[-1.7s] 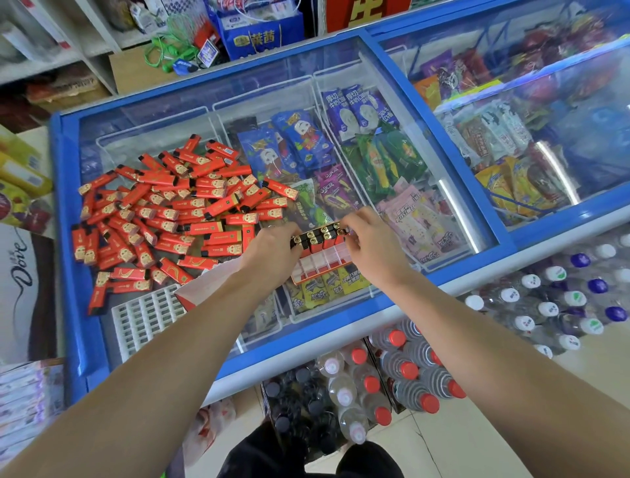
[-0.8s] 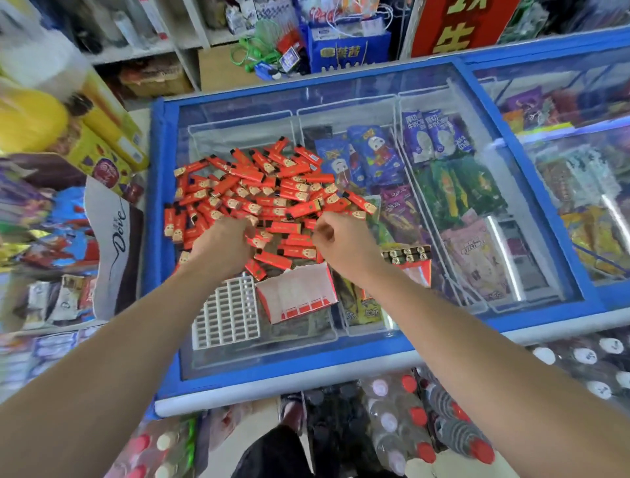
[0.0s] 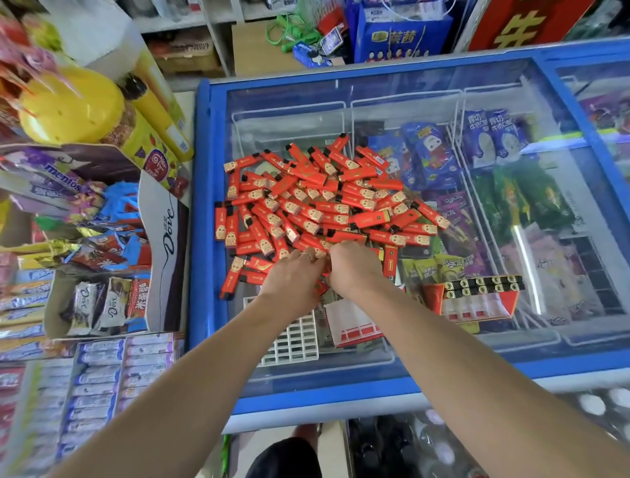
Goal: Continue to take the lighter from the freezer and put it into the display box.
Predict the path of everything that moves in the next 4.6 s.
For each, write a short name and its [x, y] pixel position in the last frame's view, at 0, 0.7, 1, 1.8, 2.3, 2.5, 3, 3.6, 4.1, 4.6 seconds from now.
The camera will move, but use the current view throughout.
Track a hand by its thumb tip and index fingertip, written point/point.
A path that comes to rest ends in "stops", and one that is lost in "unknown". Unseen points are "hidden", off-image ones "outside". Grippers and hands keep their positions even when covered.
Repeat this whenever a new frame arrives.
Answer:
bunch of red lighters: hidden hidden [381, 235] [368, 229] [371, 209] [372, 201] [375, 183] [354, 170] [367, 174] [406, 173]
bunch of red lighters: hidden hidden hidden [307, 215] [310, 179] [314, 178] hidden hidden [315, 187] [356, 178]
left hand: [316, 283]/[320, 262] [311, 283]/[329, 253] [311, 277]/[340, 245] [318, 214]/[306, 211] [310, 185]/[300, 176] [303, 188]/[307, 157] [300, 185]/[307, 168] [305, 184]/[309, 164] [308, 192]/[308, 170] [363, 188]/[355, 182]
right hand: [338, 268]/[334, 263] [349, 254]/[355, 254] [379, 246]/[383, 233] [366, 240]/[370, 229] [381, 195]/[382, 174] [375, 191]/[379, 173] [373, 187]/[383, 176] [361, 184]/[353, 163] [371, 190]/[371, 170] [392, 185]/[396, 169]

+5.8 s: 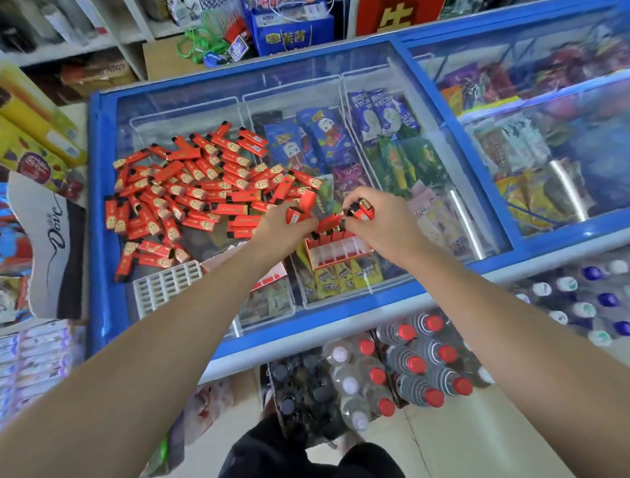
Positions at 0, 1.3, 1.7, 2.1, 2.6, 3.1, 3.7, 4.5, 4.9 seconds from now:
bunch of red lighters: [358, 210] [323, 247] [342, 239] [354, 250] [347, 240] [347, 237] [337, 244] [354, 242] [341, 240]
bunch of red lighters: [301, 207] [294, 226] [302, 216] [325, 226] [317, 227] [300, 219] [302, 221] [313, 219] [312, 221]
left hand: [319, 218]/[315, 219] [304, 242]/[301, 245] [316, 231]/[308, 226] [346, 246]/[335, 251] [336, 252]/[330, 248] [312, 232]/[293, 207] [313, 236]/[299, 217] [324, 234]/[307, 215] [325, 234]/[307, 215]
right hand: [345, 220]/[342, 211] [326, 254]/[323, 246] [331, 238]/[338, 233] [348, 223]/[349, 229] [348, 224]/[347, 223] [339, 240]/[333, 231] [333, 244]/[329, 234] [361, 239]/[354, 231] [352, 239]/[342, 233]

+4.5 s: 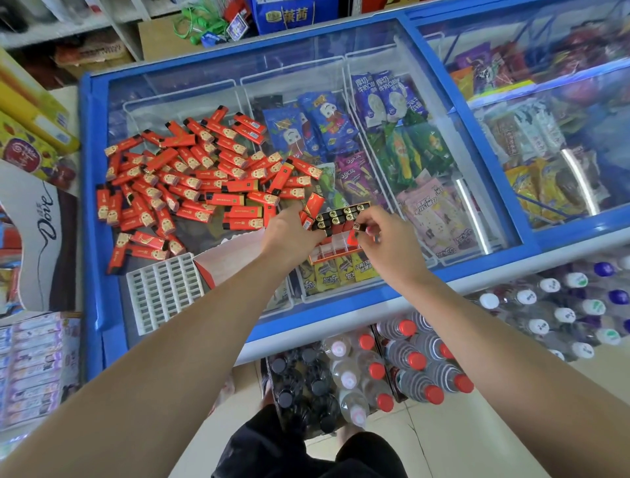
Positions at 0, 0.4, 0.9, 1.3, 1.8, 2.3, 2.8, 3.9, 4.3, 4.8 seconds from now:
bunch of red lighters: [354, 236] [341, 233] hidden hidden hidden hidden hidden hidden hidden hidden
bunch of red lighters: [311, 211] [311, 213] [323, 209] [334, 212] [329, 207] [319, 217] [315, 221] [330, 204] [319, 209] [322, 222]
left hand: [323, 227]/[306, 206] [323, 227]/[305, 207] [330, 218]/[321, 204] [360, 220]/[349, 210] [358, 218]/[345, 208] [324, 225]/[327, 215] [319, 228]/[322, 220] [342, 186]/[336, 204] [325, 206]/[317, 210] [325, 227]/[320, 218]
right hand: [362, 233]/[355, 224] [352, 232]/[342, 226] [357, 219]/[350, 208] [368, 207]/[364, 205] [363, 229]/[354, 211] [372, 229]/[365, 213] [368, 228]/[360, 221] [339, 230]/[346, 220] [394, 221]/[382, 215] [380, 222]/[369, 212]

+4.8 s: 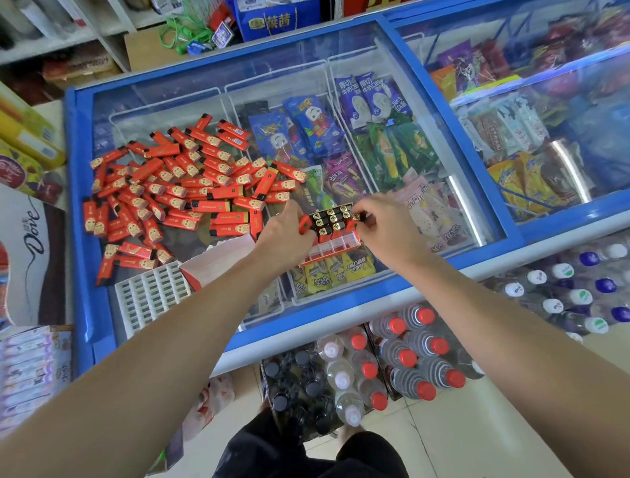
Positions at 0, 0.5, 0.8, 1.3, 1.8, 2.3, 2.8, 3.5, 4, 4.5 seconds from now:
bunch of red lighters: [305, 225] [304, 233] [305, 238] [305, 238] [301, 237] [305, 238] [302, 247] [305, 245] hidden hidden
left hand: [308, 229]/[303, 221] [304, 239]/[305, 228] [302, 243]/[302, 231] [302, 242]/[304, 232] [300, 240]/[302, 229] [295, 242]/[301, 230] [308, 231]/[295, 225] [282, 227]/[283, 223] [283, 235]/[287, 225] [284, 230]/[286, 224]
right hand: [362, 222]/[351, 213] [359, 224]/[351, 215] [361, 225]/[356, 217] [361, 223]/[358, 222] [362, 225]/[355, 211] [312, 243]/[306, 234] [305, 246]/[309, 240] [315, 245]/[310, 235] [311, 253]/[306, 246] [307, 254]/[304, 251]

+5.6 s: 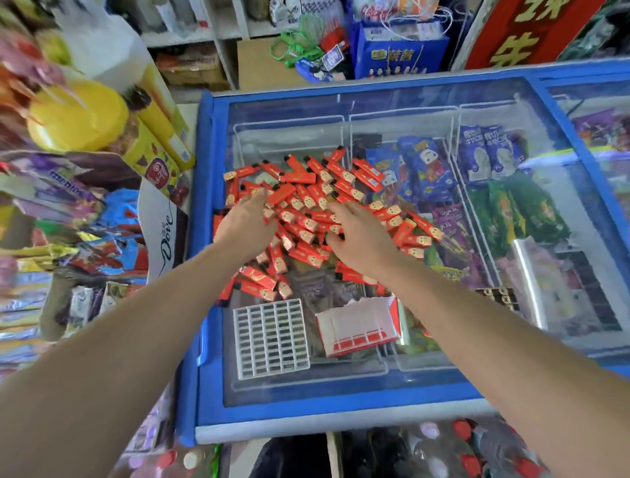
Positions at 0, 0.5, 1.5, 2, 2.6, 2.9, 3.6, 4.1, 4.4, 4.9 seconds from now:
red lighter display box: [495, 299] [495, 299] [495, 299] [495, 299] [495, 299] [495, 299] [465, 318] [473, 312] stops
red lighter: hidden hidden [220, 174] [225, 163] [344, 184] [397, 230] [437, 286] stops
small bunch of red lighters: hidden hidden [287, 167] [294, 155] [362, 190] [436, 238] [504, 322] [471, 328] [475, 329] [497, 342]
left hand: [273, 216]/[266, 194] [281, 197]/[267, 186] [227, 177]/[228, 190] [234, 167]/[233, 184] [354, 222]/[353, 213] [408, 258]/[409, 259] [454, 326]/[419, 297] [458, 322]/[420, 298] [461, 318]/[417, 295] [461, 317]/[417, 292]
right hand: [329, 232]/[329, 201] [307, 194]/[295, 155] [293, 176]/[293, 161] [291, 161]/[296, 155] [360, 181]/[358, 181] [422, 227]/[424, 227] [507, 330]/[509, 332] [471, 326]/[469, 318] [473, 333]/[473, 318] [498, 332]/[497, 322]

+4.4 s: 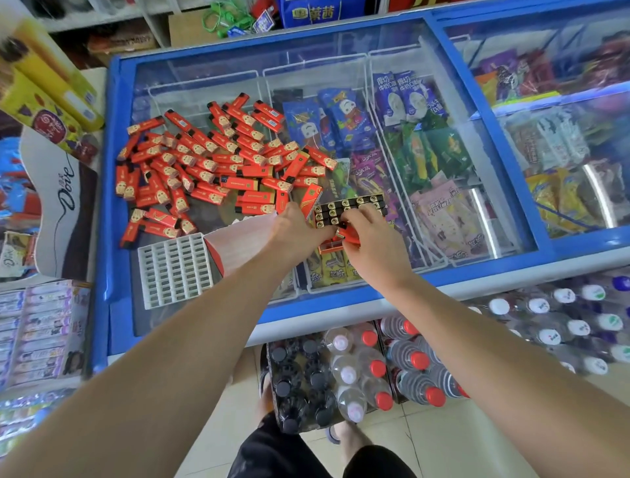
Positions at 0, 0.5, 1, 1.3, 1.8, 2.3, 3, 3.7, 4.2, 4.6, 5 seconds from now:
red lighter display box: [345, 219] [348, 220] [347, 219] [348, 218] [350, 225] [350, 225] [352, 221] [351, 221] [350, 220] [347, 222] [365, 215]
red lighter: [310, 201] [314, 200] [315, 204] [316, 205] [334, 201] [358, 209] [381, 228] [372, 227] hidden hidden hidden
small bunch of red lighters: [348, 234] [366, 241] [359, 227] hidden hidden hidden hidden hidden hidden hidden hidden
left hand: [334, 224]/[302, 213] [336, 224]/[303, 211] [335, 225]/[308, 220] [336, 224]/[310, 221] [338, 209]/[330, 203] [343, 201]/[347, 195] [328, 227]/[329, 200] [323, 233]/[325, 202] [321, 236]/[323, 205] [320, 236]/[323, 204] [219, 188]/[216, 176]
right hand: [347, 237]/[345, 223] [366, 232]/[365, 223] [367, 230]/[362, 218] [365, 232]/[356, 220] [357, 204]/[358, 191] [370, 221]/[374, 214] [381, 225]/[380, 205] [376, 230]/[370, 221] [375, 230]/[370, 218] [375, 228]/[372, 228] [301, 198]/[295, 189]

